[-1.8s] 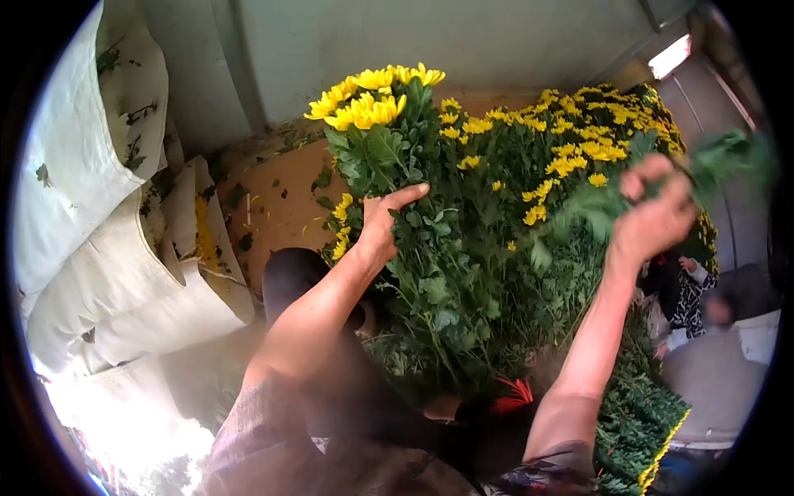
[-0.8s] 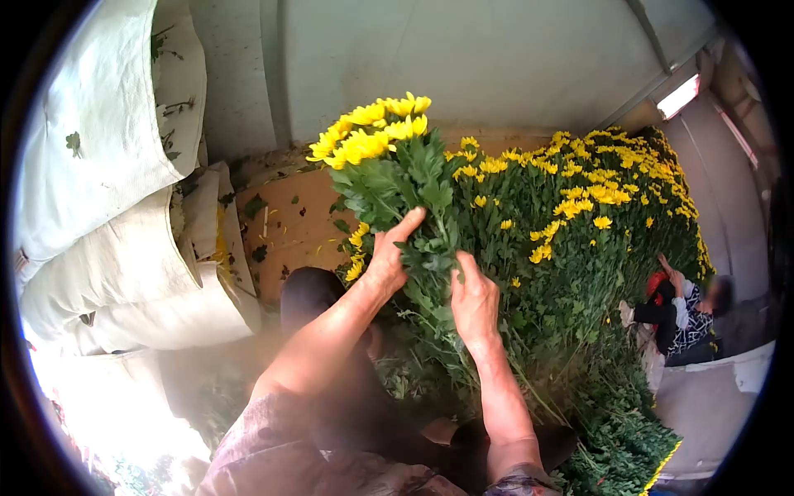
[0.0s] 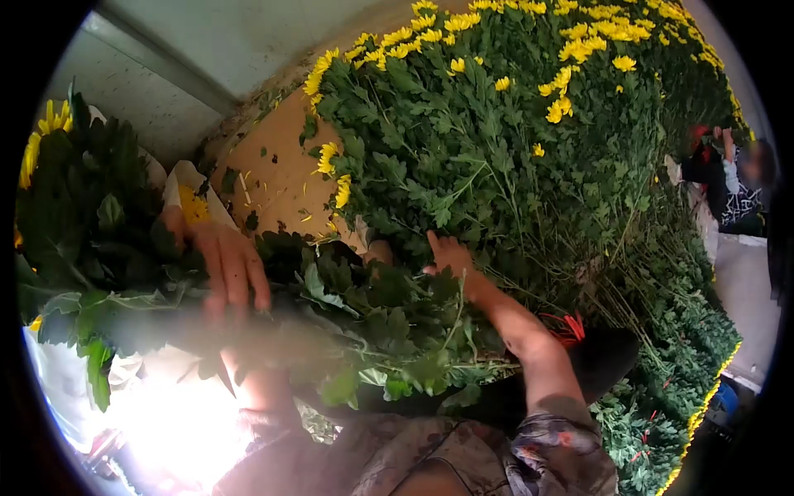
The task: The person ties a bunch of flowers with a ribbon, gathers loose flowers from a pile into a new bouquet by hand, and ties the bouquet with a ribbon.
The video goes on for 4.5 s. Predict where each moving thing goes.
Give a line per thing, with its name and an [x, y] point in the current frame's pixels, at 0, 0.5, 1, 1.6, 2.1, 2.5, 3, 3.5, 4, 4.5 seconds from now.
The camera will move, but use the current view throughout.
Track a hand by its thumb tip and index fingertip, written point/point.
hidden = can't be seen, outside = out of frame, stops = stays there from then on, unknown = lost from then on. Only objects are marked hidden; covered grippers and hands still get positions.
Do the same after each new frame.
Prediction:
bunch of yellow chrysanthemums: [186, 267] [205, 242] [221, 236] [204, 244] [218, 207] [284, 152] [303, 93] [324, 91] [310, 95] [270, 117]
left hand: [177, 231]/[219, 322] [186, 294]/[212, 289] [194, 296]/[216, 276] [193, 290]/[211, 281] [212, 209]/[243, 207] [246, 117]/[271, 111] [332, 86]/[337, 85] [326, 100]/[339, 89] [305, 105]/[334, 93] [308, 140]/[308, 127]
right hand: [428, 262]/[432, 235] [423, 240]/[424, 219] [490, 197]/[487, 174] [411, 269]/[411, 227] [452, 251]/[441, 209] [555, 185]/[576, 131] unknown

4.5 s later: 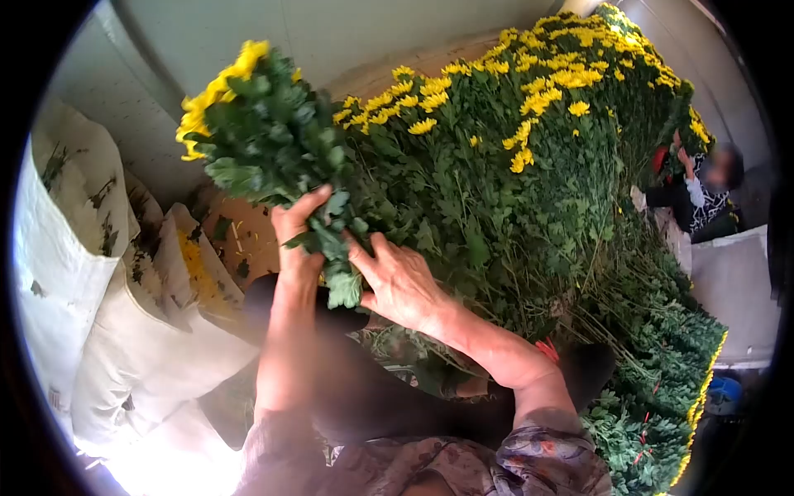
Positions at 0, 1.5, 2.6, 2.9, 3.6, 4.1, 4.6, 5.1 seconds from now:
bunch of yellow chrysanthemums: [292, 167] [400, 169] [484, 328] [494, 341] [504, 369] [531, 303] [615, 328] [572, 329]
red ribbon: hidden hidden hidden hidden hidden hidden [542, 356] [658, 404]
left hand: [323, 189]/[322, 178] [409, 227]/[413, 204] [458, 341]/[478, 310] [454, 368]/[496, 306] [458, 388]/[527, 313] [480, 340]/[501, 300] [600, 367]/[583, 341] [539, 367]/[530, 357]
right hand: [365, 293]/[347, 234] [425, 299]/[454, 227] [423, 387]/[416, 381] [578, 427]/[608, 403] [532, 376]/[546, 351] [494, 456]/[500, 447] [553, 359]/[541, 360] [652, 393]/[652, 387]

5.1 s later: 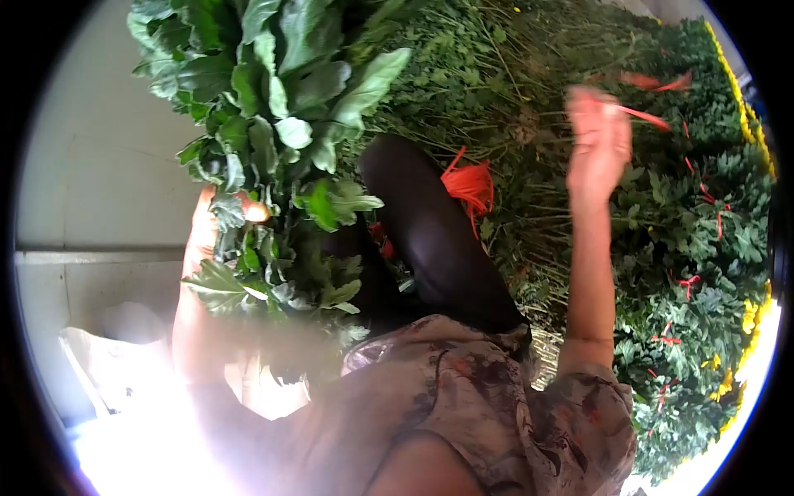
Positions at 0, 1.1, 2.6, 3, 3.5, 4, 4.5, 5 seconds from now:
bunch of yellow chrysanthemums: [267, 149] [325, 230] [322, 234] [328, 231] [318, 243] stops
red ribbon: [635, 114] [323, 197] [319, 216] [327, 207] [315, 221] [328, 226] [325, 233] [332, 223]
left hand: [233, 198]/[254, 195] [348, 215]/[335, 207] [309, 212]/[311, 212] [310, 197]/[300, 198] [293, 199]/[301, 211] [343, 236]/[342, 221] [320, 218]/[330, 218] [321, 225]/[328, 218]
right hand: [605, 106]/[596, 99] [308, 189]/[308, 193] [325, 206]/[329, 203] [325, 188]/[317, 186] [349, 228]/[352, 230] [326, 217]/[325, 218] [326, 229]/[333, 229] [340, 220]/[342, 212]

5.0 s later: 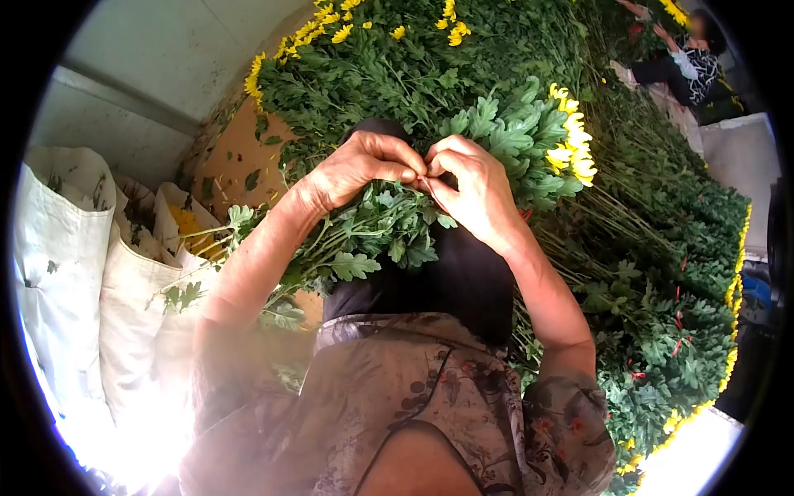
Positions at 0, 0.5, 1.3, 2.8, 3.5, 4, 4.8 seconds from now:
bunch of yellow chrysanthemums: [416, 198] [416, 198] [416, 198] [511, 184] [534, 181] [716, 202] [661, 265]
red ribbon: [422, 181] [429, 184] [425, 187] [615, 193] [594, 170] [754, 226] [684, 274]
left hand: [412, 176]/[423, 173] [421, 171]/[427, 160] [382, 203]/[386, 198] [283, 276]/[258, 236] [253, 194]/[264, 189] [233, 194]/[245, 186] [304, 107]/[295, 91]
right hand: [430, 182]/[439, 176] [437, 183]/[443, 176] [458, 186]/[458, 169] [634, 185]/[618, 159] [596, 191]/[590, 156] [762, 229]/[743, 203] [636, 250]/[645, 253]

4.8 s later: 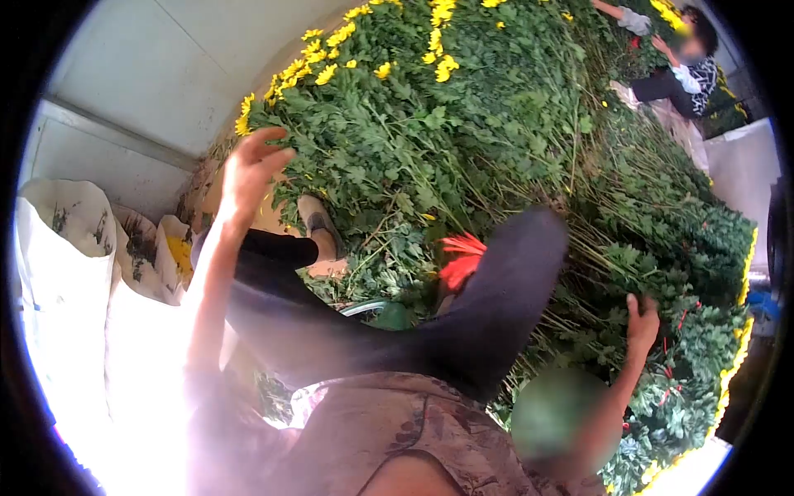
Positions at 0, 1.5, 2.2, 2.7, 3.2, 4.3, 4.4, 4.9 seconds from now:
bunch of yellow chrysanthemums: hidden [267, 125] [261, 135] [188, 162] [223, 135] [215, 121] [197, 127] [213, 165]
green leafy sprig: hidden hidden [358, 159] [426, 197] outside hidden hidden hidden
left hand: [290, 153]/[284, 133] [285, 131]/[299, 135] [268, 129]/[277, 134] [172, 153]/[177, 150] [214, 128]/[216, 124] [203, 121]/[213, 115] [186, 133]/[199, 129] [204, 156]/[212, 151]
right hand: [632, 296]/[642, 296] [413, 114]/[415, 103] [356, 180]/[356, 180] [418, 170]/[428, 188] [348, 18]/[360, 14] [259, 171]/[269, 157] [244, 182]/[250, 158] [375, 143]/[386, 123]

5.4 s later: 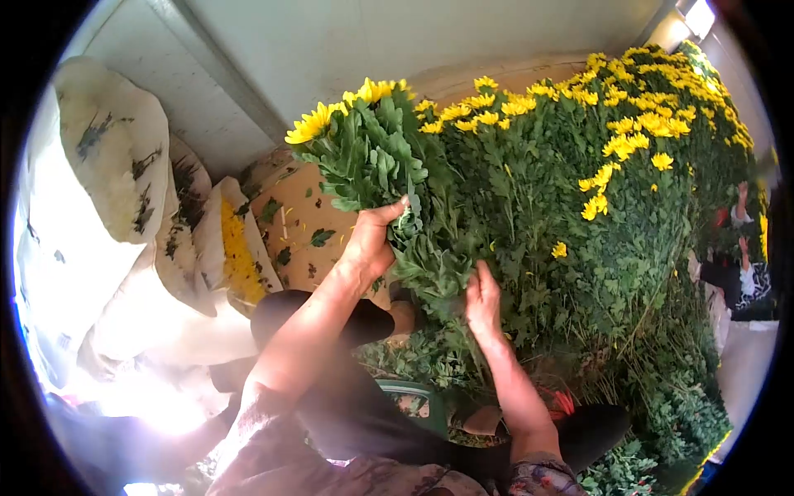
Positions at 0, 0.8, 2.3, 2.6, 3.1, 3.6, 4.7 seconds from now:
bunch of yellow chrysanthemums: [397, 198] [302, 184] [346, 174] [343, 175] [350, 169] stops
handful of yellow chrysanthemum stems: hidden [451, 218] [590, 180] [521, 214] [511, 207] [577, 196] [508, 209]
left hand: [405, 195]/[413, 195] [307, 178]/[304, 163] [349, 175]/[346, 157] [347, 175]/[342, 157] [356, 176]/[352, 158] stops
right hand: [472, 274]/[478, 259] [467, 262]/[478, 258] [585, 270]/[594, 244] [501, 300]/[516, 274] [498, 238]/[518, 230] [562, 255]/[590, 247] [492, 270]/[511, 250]

